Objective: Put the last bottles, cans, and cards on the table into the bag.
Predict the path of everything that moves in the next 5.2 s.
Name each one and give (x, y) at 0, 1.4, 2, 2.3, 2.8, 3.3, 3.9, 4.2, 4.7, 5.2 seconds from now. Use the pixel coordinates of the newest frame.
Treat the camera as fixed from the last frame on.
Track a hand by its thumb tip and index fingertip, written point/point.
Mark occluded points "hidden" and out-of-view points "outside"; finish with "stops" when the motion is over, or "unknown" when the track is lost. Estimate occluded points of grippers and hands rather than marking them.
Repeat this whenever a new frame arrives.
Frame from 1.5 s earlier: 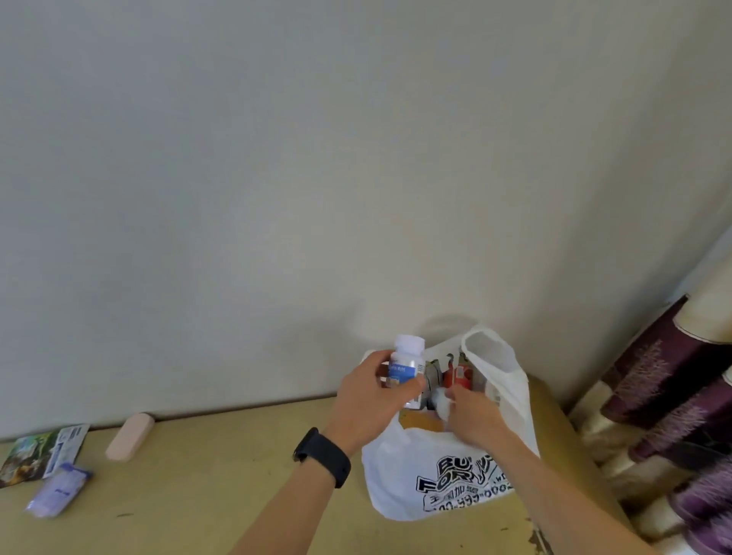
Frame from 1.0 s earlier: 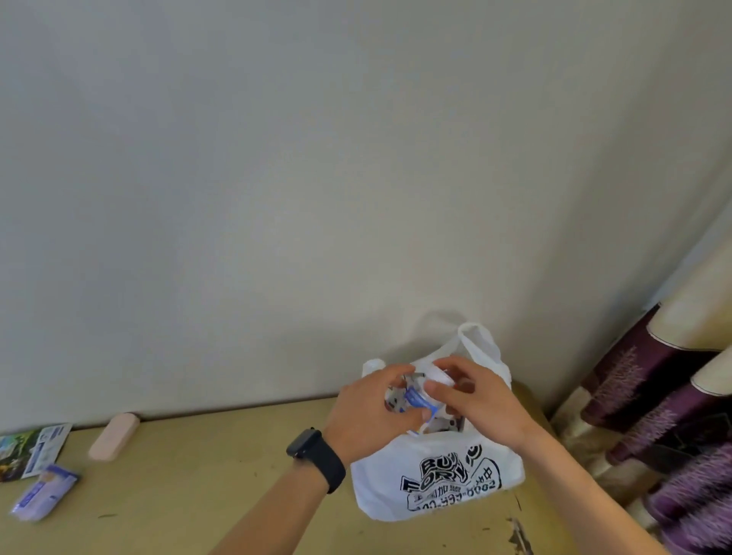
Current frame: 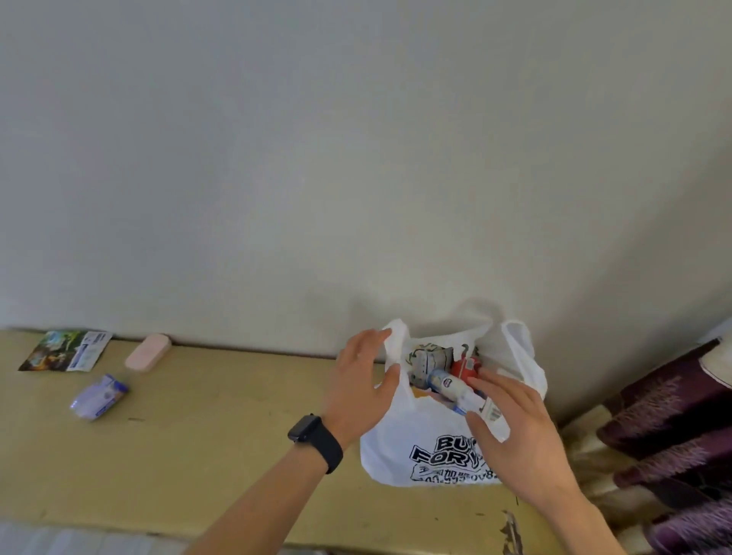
white bottle with blue label: (457, 392) hidden hidden hidden hidden hidden hidden (486, 400) stops
purple can: (98, 397) (43, 377) (73, 388) (134, 407) (344, 326) (445, 348) (458, 373) (486, 356) (423, 372) (415, 369)
pink case: (148, 351) (94, 347) (149, 375) (232, 390) (466, 345) (453, 392) (453, 378) (453, 371) stops
left hand: (396, 364)/(392, 330) (119, 411)/(113, 403) (124, 418)/(111, 427) (172, 422)/(168, 439) (335, 333)/(346, 343) (443, 361)/(421, 359) (461, 379)/(444, 366) (423, 355)/(425, 355) (421, 344)/(426, 313) (393, 365)/(400, 341)
right hand: (470, 415)/(470, 378) (143, 355)/(121, 341) (169, 403)/(198, 383) (257, 406)/(257, 406) (485, 348)/(459, 347) (460, 387)/(457, 400) (464, 368)/(451, 372) (481, 351)/(503, 344) (418, 382)/(426, 356) (444, 393)/(444, 365)

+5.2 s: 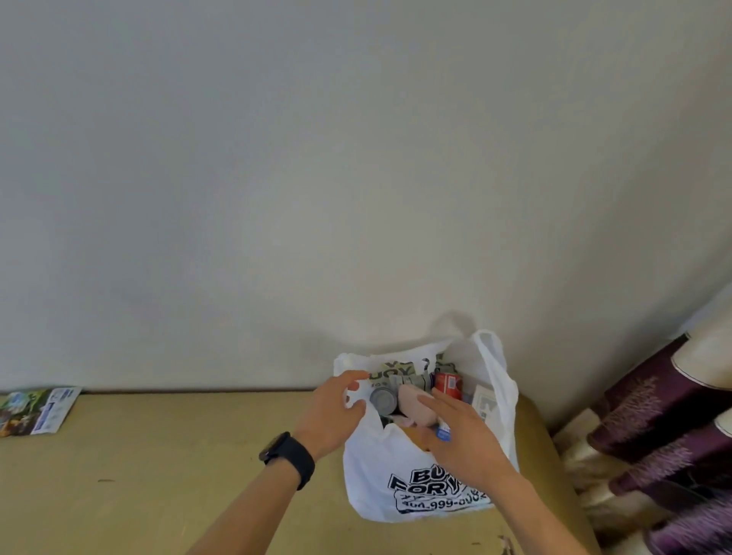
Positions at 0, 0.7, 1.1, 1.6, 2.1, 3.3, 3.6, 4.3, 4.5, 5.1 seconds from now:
colorful printed card: (34, 411) (34, 411) (34, 411) (21, 414) (111, 437) (417, 380) (404, 437) stops
white printed plastic bag: (427, 452) (349, 432) hidden hidden hidden (432, 455) (427, 457) (405, 482) (361, 527) outside
left hand: (364, 399)/(370, 372) (136, 537)/(138, 514) (15, 518)/outside (34, 528)/outside (36, 525)/(7, 498) (376, 386)/(378, 386) (376, 404)/(369, 413) (308, 435)/(330, 428) (251, 456)/(258, 464) outside
right hand: (418, 423)/(417, 393) (197, 485)/(193, 471) (51, 457)/(60, 434) (14, 439)/(24, 402) (108, 434)/(109, 435) (441, 403)/(427, 385) (465, 395)/(487, 356) (443, 377)/(429, 393) (392, 360)/(382, 375) outside

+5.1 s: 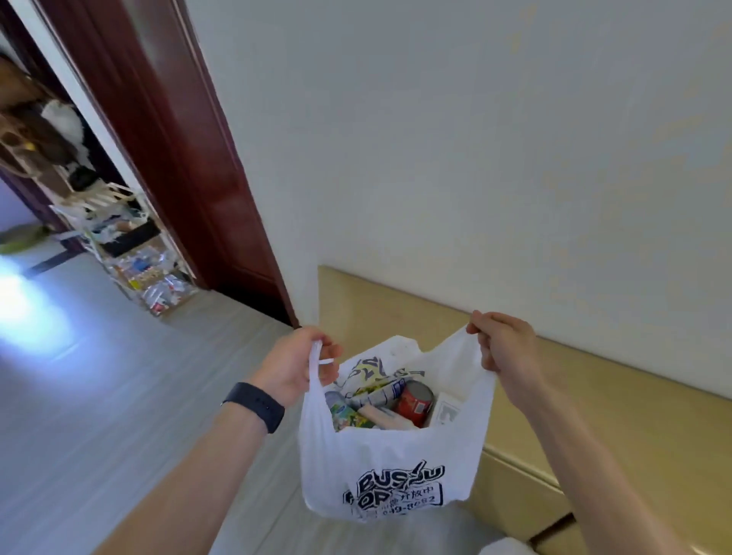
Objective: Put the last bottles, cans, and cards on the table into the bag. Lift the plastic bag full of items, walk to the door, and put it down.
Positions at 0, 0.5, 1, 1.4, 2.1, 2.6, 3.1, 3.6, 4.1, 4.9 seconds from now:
white printed plastic bag: (392, 441) (221, 378) (144, 276) (87, 233) (17, 157) (1, 139) (20, 138) (33, 150) (14, 139) (59, 172)
left hand: (328, 338)/(331, 346) (141, 311)/(154, 327) (74, 245)/(86, 261) (30, 195)/(45, 213) outside outside (16, 93)/(26, 104) (38, 127)/(37, 132) (22, 106)/(19, 115) (58, 159)/(71, 159)
right hand: (474, 319)/(472, 335) (253, 274)/(244, 286) (165, 212)/(165, 226) (112, 178)/(112, 190) (19, 109)/(11, 113) (10, 88)/(2, 89) (34, 99)/(27, 100) (60, 136)/(55, 139) (45, 107)/(40, 110) (65, 165)/(78, 174)

